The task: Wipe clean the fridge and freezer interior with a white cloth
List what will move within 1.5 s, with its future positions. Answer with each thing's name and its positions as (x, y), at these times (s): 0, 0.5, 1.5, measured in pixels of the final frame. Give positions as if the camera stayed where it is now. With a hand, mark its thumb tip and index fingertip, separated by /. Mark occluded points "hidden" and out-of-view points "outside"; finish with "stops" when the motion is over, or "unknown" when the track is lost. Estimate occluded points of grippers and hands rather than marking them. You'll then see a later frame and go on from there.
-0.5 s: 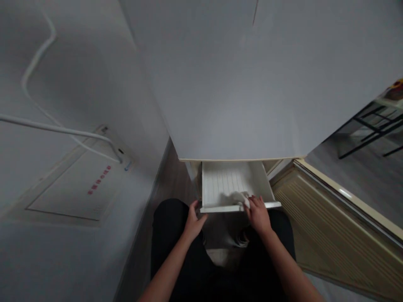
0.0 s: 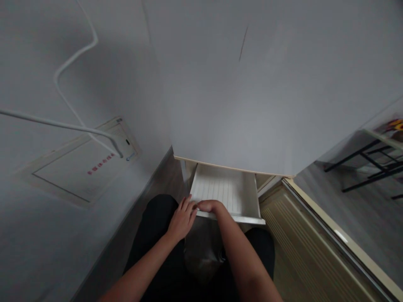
white cloth: (236, 207) (244, 205) (245, 193)
left hand: (198, 209)/(198, 202) (204, 215)/(198, 203) (203, 215)/(197, 204)
right hand: (199, 209)/(195, 212) (250, 203)/(250, 210) (251, 192)/(247, 187)

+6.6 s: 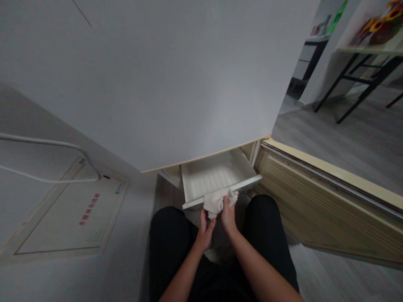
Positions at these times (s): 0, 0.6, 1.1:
white cloth: (219, 201) (223, 181) (224, 193)
white plastic freezer drawer: (217, 179) (213, 169) (211, 166)
left hand: (213, 218)/(207, 205) (205, 171)/(206, 167) (224, 175)/(221, 172)
right hand: (227, 196)/(235, 191) (227, 174)/(223, 173) (224, 184)/(220, 184)

